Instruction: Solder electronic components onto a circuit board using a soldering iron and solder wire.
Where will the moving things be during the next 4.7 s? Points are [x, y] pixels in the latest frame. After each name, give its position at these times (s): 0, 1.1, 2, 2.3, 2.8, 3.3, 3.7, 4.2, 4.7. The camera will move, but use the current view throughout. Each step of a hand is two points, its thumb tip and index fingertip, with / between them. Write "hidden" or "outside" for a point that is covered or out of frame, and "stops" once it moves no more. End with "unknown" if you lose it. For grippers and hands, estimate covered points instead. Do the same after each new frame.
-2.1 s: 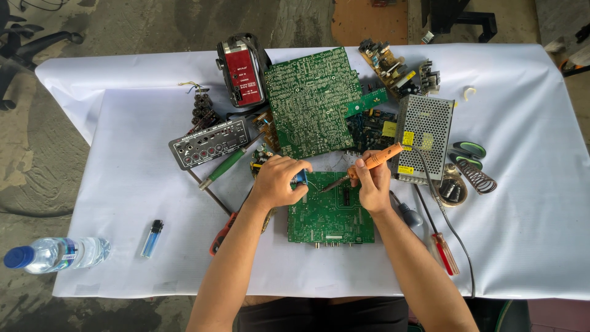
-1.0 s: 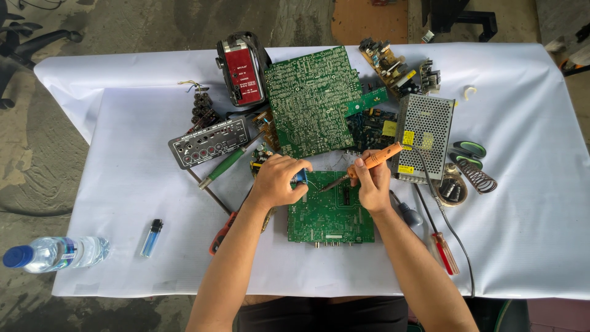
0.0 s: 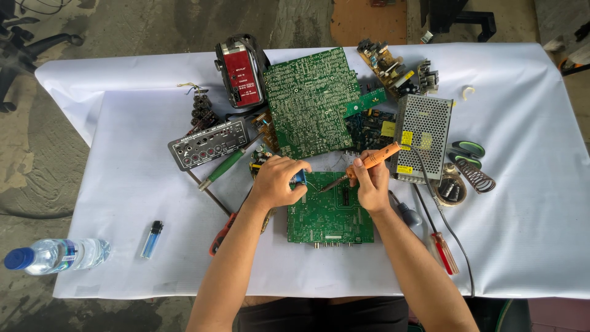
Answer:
blue spool of solder wire: [298, 177] [297, 178] [296, 178] [295, 178] [296, 178] [295, 171] [295, 162] [311, 183] [308, 175]
left hand: [300, 184]/[308, 172] [300, 184]/[309, 173] [297, 184]/[307, 173] [297, 184]/[307, 173] [298, 183]/[308, 172] [298, 179]/[309, 163] [299, 170]/[310, 151] [317, 186]/[322, 171] [314, 179]/[310, 159]

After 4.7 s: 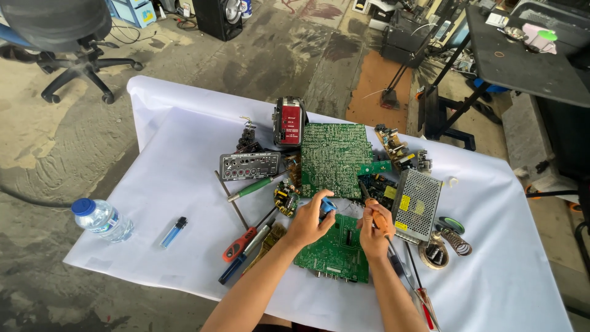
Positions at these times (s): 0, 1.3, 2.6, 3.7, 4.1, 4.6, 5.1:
orange soldering iron: [375, 213] [358, 211] [357, 212] [357, 211] [355, 212] [365, 209] [375, 224]
blue spool of solder wire: [326, 207] [331, 206] [332, 221] [328, 211] [327, 207] [330, 213] [330, 220]
left hand: [331, 212]/[332, 194] [344, 213]/[332, 192] [340, 228]/[340, 216] [336, 217]/[332, 208] [336, 213]/[329, 207] [340, 219]/[331, 209] [337, 227]/[330, 217]
right hand: [370, 209]/[370, 207] [347, 215]/[353, 213] [346, 216]/[352, 214] [350, 215]/[354, 211] [348, 217]/[351, 213] [360, 213]/[362, 209] [385, 211]/[368, 219]

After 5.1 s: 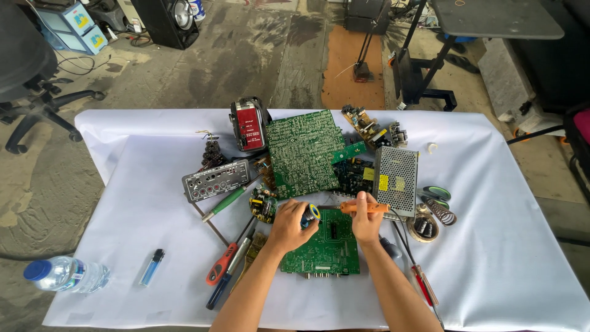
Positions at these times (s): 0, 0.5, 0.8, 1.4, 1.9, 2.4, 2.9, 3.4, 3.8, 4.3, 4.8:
orange soldering iron: [356, 208] [370, 213] stops
right hand: [363, 193]/[349, 204] [383, 193]/[367, 213] [380, 193]/[368, 213] stops

